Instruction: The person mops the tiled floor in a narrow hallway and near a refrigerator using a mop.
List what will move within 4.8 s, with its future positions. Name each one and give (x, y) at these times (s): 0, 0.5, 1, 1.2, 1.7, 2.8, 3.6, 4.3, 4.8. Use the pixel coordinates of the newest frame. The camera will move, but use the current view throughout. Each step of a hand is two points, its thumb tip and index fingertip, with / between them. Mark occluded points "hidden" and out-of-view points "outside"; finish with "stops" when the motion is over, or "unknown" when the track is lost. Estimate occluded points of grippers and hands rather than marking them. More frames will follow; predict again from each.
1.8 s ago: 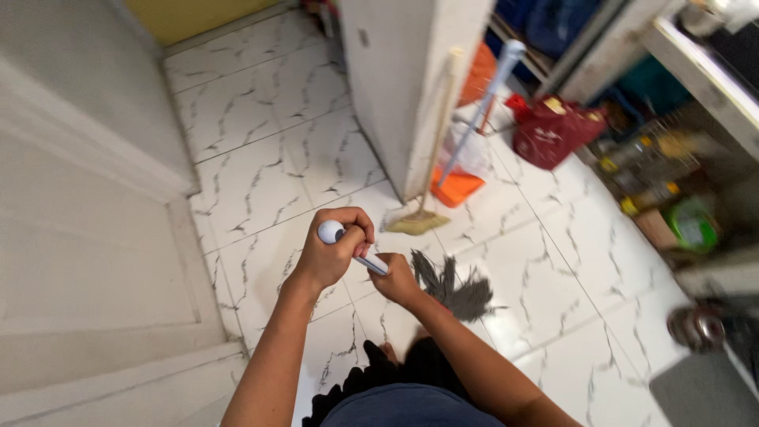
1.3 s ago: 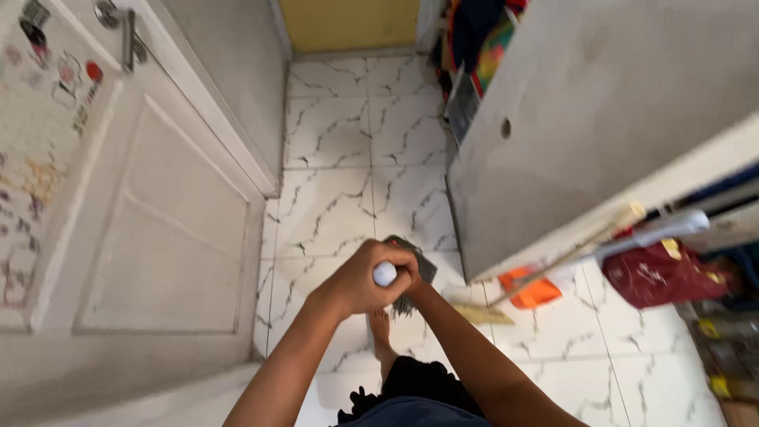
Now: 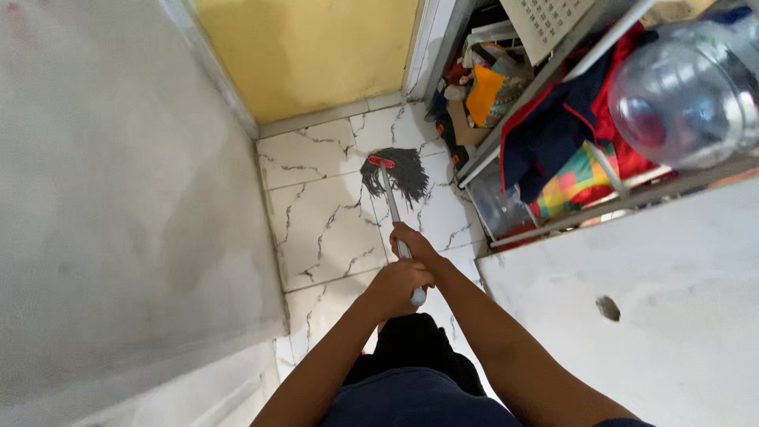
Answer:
gray string mop with red clamp and white handle: (387, 187) (382, 73) (351, 13) (335, 6) outside outside (358, 2) outside (388, 23)
left hand: (417, 297)/(430, 288) (411, 145)/(419, 138) (345, 13)/(349, 4) outside outside outside outside outside (357, 30)/(363, 23)
right hand: (396, 233)/(389, 231) (390, 132)/(387, 112) (341, 64)/(348, 66) (316, 54)/(324, 58) (245, 31)/(238, 35) (257, 26)/(254, 27) (332, 64)/(337, 63) (305, 17)/(303, 19) (363, 75)/(372, 80)

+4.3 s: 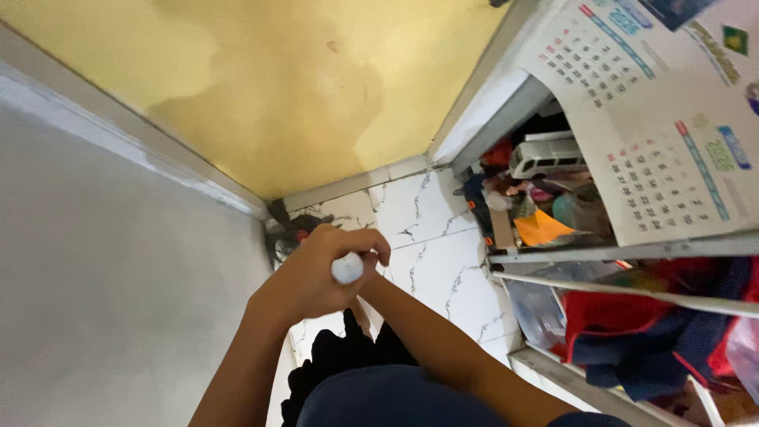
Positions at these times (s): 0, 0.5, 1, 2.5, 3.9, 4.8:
gray string mop with red clamp and white handle: (302, 234) (446, 225) (306, 284) (368, 255) (374, 290) (305, 352)
left hand: (371, 269)/(378, 265) (423, 308)/(432, 304) (384, 331)/(389, 327) (399, 346)/(404, 340) (389, 392)/(409, 400) outside
right hand: (341, 237)/(341, 249) (404, 246)/(416, 253) (316, 294)/(317, 296) (341, 278)/(357, 282) (347, 323)/(355, 317) (305, 357)/(292, 347)

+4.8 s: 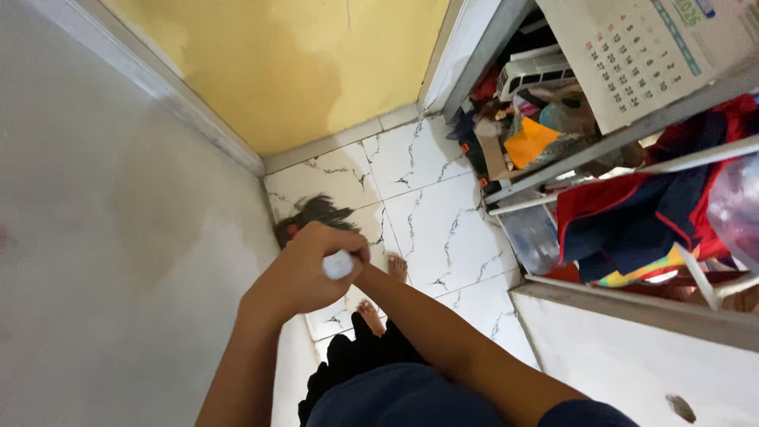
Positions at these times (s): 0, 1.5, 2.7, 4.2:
gray string mop with red clamp and white handle: (306, 222) (346, 217) (283, 213) (366, 173)
left hand: (358, 269)/(362, 265) (389, 308)/(395, 304) (359, 265)/(365, 256) (346, 250)/(353, 247)
right hand: (309, 253)/(296, 245) (333, 243)/(349, 248) (292, 236)/(301, 229) (345, 230)/(350, 224)

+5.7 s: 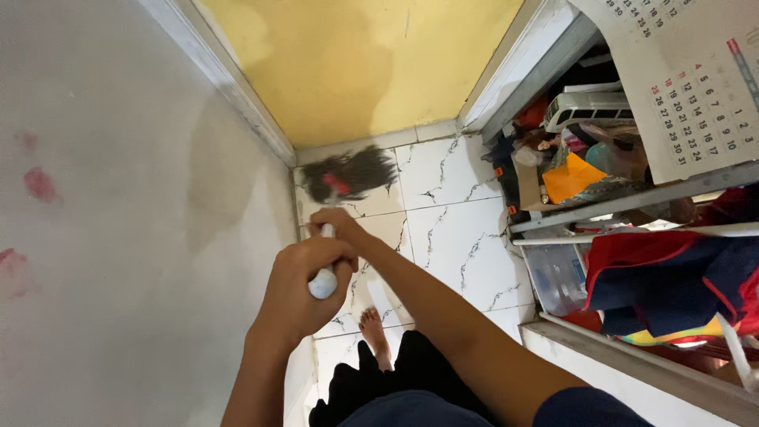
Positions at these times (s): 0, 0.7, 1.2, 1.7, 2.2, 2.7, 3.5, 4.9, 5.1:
gray string mop with red clamp and white handle: (332, 195) (479, 230) (375, 264) (424, 269) (444, 260) (344, 305) (478, 357) (462, 384) (392, 386)
left hand: (344, 265)/(350, 263) (417, 296)/(425, 298) (349, 289)/(358, 287) (392, 329)/(402, 332) (363, 317)/(371, 317) (406, 395)/(409, 393) outside outside outside
right hand: (314, 233)/(324, 235) (424, 254)/(433, 258) (313, 272)/(308, 256) (370, 285)/(374, 267) (379, 275)/(380, 270) (340, 316)/(338, 322) (403, 354)/(416, 359) (390, 376)/(403, 383) (357, 380)/(376, 383)

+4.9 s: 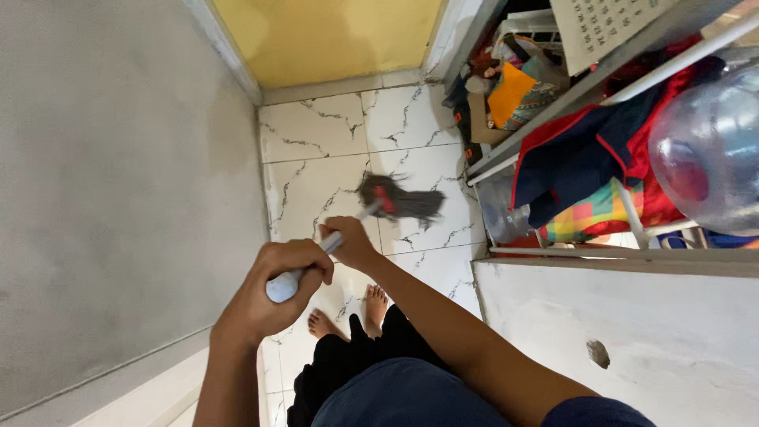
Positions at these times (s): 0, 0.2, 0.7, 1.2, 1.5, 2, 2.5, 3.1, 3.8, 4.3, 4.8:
gray string mop with red clamp and white handle: (374, 208) (306, 199) (377, 194) (389, 178) (294, 180) (401, 213) (411, 225) (281, 278) (427, 265) (276, 286) (414, 292)
left hand: (319, 275)/(324, 277) (329, 272)/(335, 265) (351, 276)/(356, 276) (335, 256)/(342, 253) (328, 255)/(331, 253) (357, 275)/(359, 274) (325, 295)/(333, 296) (293, 383)/(292, 384) (343, 357)/(350, 361) (319, 376)/(322, 380) (354, 395)/(360, 400)
right hand: (320, 231)/(333, 239) (286, 228)/(304, 233) (345, 239)/(353, 232) (342, 215)/(353, 220) (287, 209)/(304, 218) (350, 243)/(361, 239) (347, 242)/(356, 252) (273, 298)/(276, 297) (370, 275)/(379, 283) (278, 316)/(287, 316) (366, 305)/(374, 308)

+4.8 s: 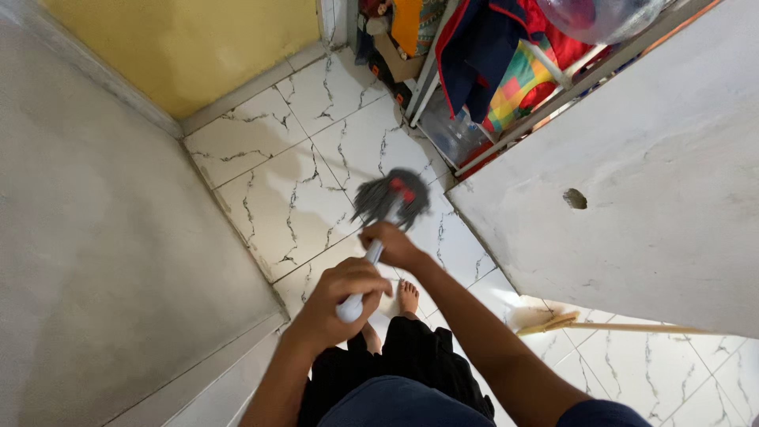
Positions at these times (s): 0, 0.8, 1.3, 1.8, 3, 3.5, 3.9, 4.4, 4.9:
gray string mop with red clamp and white handle: (396, 205) (322, 275) (409, 279) (429, 292) (460, 306) outside (453, 355) (437, 391) outside
left hand: (378, 294)/(385, 293) (311, 319)/(310, 327) (440, 369)/(443, 374) outside outside outside outside outside outside
right hand: (364, 251)/(372, 250) (275, 308)/(276, 305) (377, 306)/(380, 302) (374, 335)/(386, 335) (418, 340)/(425, 338) (363, 417)/(360, 406) (421, 369)/(425, 365) (383, 407)/(393, 406) outside

